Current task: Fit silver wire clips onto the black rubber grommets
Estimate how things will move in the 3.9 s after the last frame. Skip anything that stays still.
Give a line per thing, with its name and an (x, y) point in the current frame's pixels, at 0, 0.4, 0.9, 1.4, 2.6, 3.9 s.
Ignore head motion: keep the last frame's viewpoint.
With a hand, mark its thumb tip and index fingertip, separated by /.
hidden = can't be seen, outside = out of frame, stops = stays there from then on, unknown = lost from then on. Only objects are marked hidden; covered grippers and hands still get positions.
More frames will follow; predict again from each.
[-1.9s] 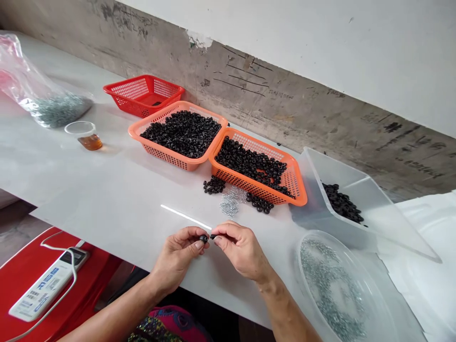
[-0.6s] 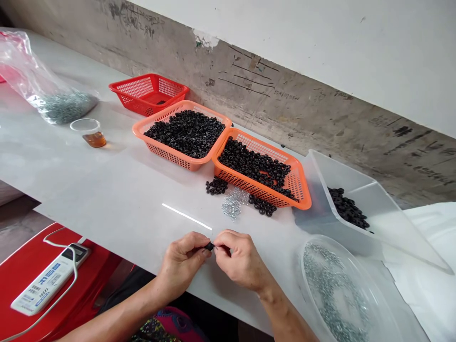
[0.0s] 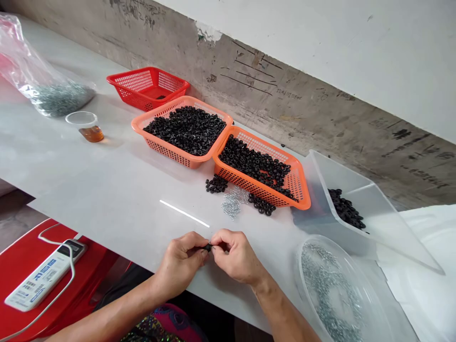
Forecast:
left hand: (207, 253)/(212, 250) (205, 252)/(213, 250) (205, 249)/(215, 248) (208, 253)/(216, 231) (206, 248)/(209, 229) (209, 253)/(211, 235)
right hand: (215, 249)/(214, 253) (214, 249)/(212, 253) (210, 252)/(206, 248) (204, 254)/(196, 251) (218, 238)/(204, 240) (261, 215)/(263, 216)

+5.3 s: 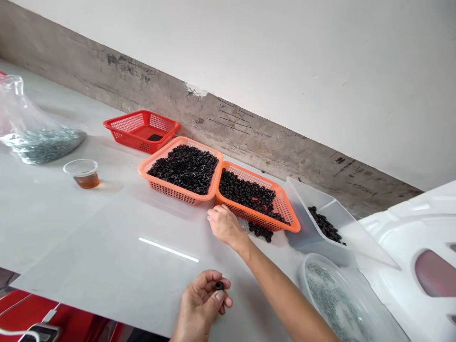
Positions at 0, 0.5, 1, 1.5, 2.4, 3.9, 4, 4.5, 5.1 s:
black rubber grommet: (219, 286) (220, 290) (222, 291) (234, 288) stops
silver wire clip: hidden hidden hidden hidden (243, 275) (236, 284) stops
small black plug: hidden hidden hidden hidden hidden (244, 270) (244, 273) (241, 280) (238, 281)
left hand: (226, 285)/(221, 279) (225, 289)/(223, 285) (225, 294)/(224, 284) (238, 289)/(234, 282) stops
right hand: (211, 218)/(211, 221) (209, 220)/(204, 220) (253, 248)/(247, 246) (256, 255)/(249, 251) (248, 276)/(250, 284) (247, 270)/(239, 266) (247, 270)/(240, 270) (243, 280)/(237, 278) (241, 279)/(234, 280)

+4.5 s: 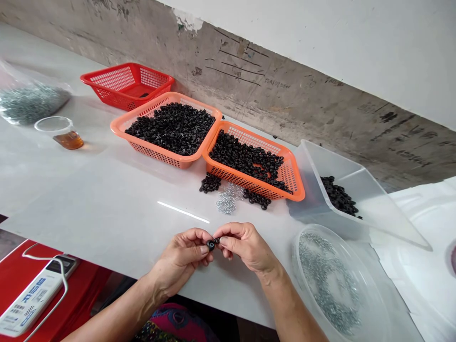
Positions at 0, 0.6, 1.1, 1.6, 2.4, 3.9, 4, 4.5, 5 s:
black rubber grommet: (211, 245) (211, 245) (209, 242) (209, 241) (211, 248) (205, 254) (206, 253) (208, 250) hidden
left hand: (211, 248)/(211, 240) (213, 249)/(212, 239) (211, 246)/(210, 238) (211, 245)/(210, 237) (209, 253)/(216, 250) (216, 257)/(225, 245) (220, 259)/(230, 241) (211, 251)/(210, 230) (211, 257)/(212, 238)
right hand: (220, 241)/(214, 239) (218, 240)/(212, 240) (223, 240)/(217, 239) (220, 244)/(216, 246) (221, 248)/(215, 254) (208, 262)/(198, 259) (210, 262)/(196, 260) (216, 256)/(203, 254) (346, 189)/(358, 172)

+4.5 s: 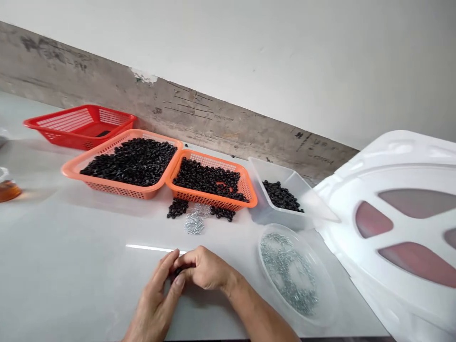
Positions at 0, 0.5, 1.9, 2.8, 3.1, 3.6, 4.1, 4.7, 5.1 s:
left hand: (180, 273)/(179, 252) (180, 278)/(181, 260) (182, 280)/(187, 273) (179, 287)/(179, 288) (180, 286)/(182, 284) (180, 283)/(188, 276) stops
right hand: (185, 276)/(172, 278) (272, 190)/(277, 176) (178, 280)/(181, 263) (204, 232)/(200, 236) (206, 231)/(202, 236) (205, 238)/(199, 235) (199, 242)/(197, 242) (205, 231)/(200, 228) (217, 228)/(210, 224)

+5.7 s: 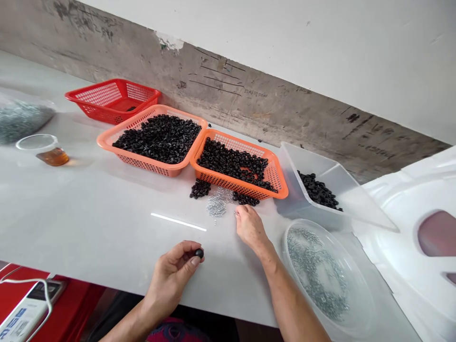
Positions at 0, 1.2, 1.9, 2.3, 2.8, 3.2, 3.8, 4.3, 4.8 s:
black rubber grommet: (199, 253) (202, 266) (198, 255) (197, 253) (198, 253) (198, 254) (197, 251) (188, 248) (189, 255)
silver wire clip: hidden hidden hidden (216, 226) (210, 234) (206, 241) (198, 251) (189, 248) (190, 254)
left hand: (198, 255)/(200, 247) (204, 268)/(208, 265) (197, 256)/(200, 249) (198, 255)/(200, 248) (198, 256)/(201, 250) (199, 257)/(202, 252) (197, 252)/(201, 245) (189, 251)/(191, 245) (190, 257)/(194, 250)
right hand: (239, 215)/(235, 216) (205, 262)/(209, 261) (237, 217)/(232, 218) (223, 230)/(213, 224) (208, 253)/(199, 254) (205, 257)/(203, 260) (214, 236)/(211, 238) (235, 213)/(230, 212) (221, 206)/(214, 204)

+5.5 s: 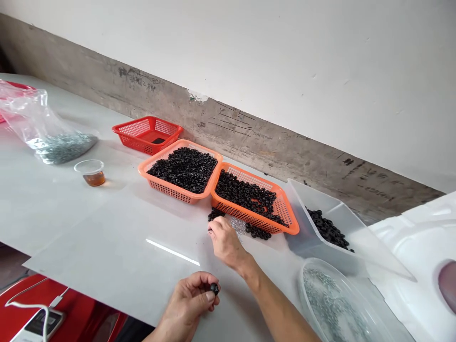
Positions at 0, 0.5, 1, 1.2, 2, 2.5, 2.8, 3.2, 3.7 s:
black rubber grommet: (214, 289) (222, 287) (225, 292) (225, 292) (221, 286) (220, 285) (221, 286) (222, 289) (223, 294)
silver wire clip: (215, 289) (223, 287) (226, 292) (226, 292) (222, 285) hidden hidden hidden hidden
small black plug: (209, 231) (230, 266) (225, 277) (225, 277) (229, 281) (227, 285) (229, 284) (226, 289) (227, 294)
left hand: (218, 292)/(218, 285) (226, 291)/(225, 283) (230, 296)/(229, 285) (230, 297)/(229, 286) (225, 291)/(223, 279) (223, 290)/(221, 281) (224, 289)/(223, 282) (222, 294)/(225, 290) (222, 302)/(228, 298)
right hand: (214, 233)/(210, 235) (231, 262)/(225, 265) (226, 276)/(223, 277) (226, 276)/(223, 278) (232, 280)/(228, 281) (232, 289)/(228, 290) (237, 289)/(231, 288) (236, 295)/(227, 302) (231, 292)/(229, 299)

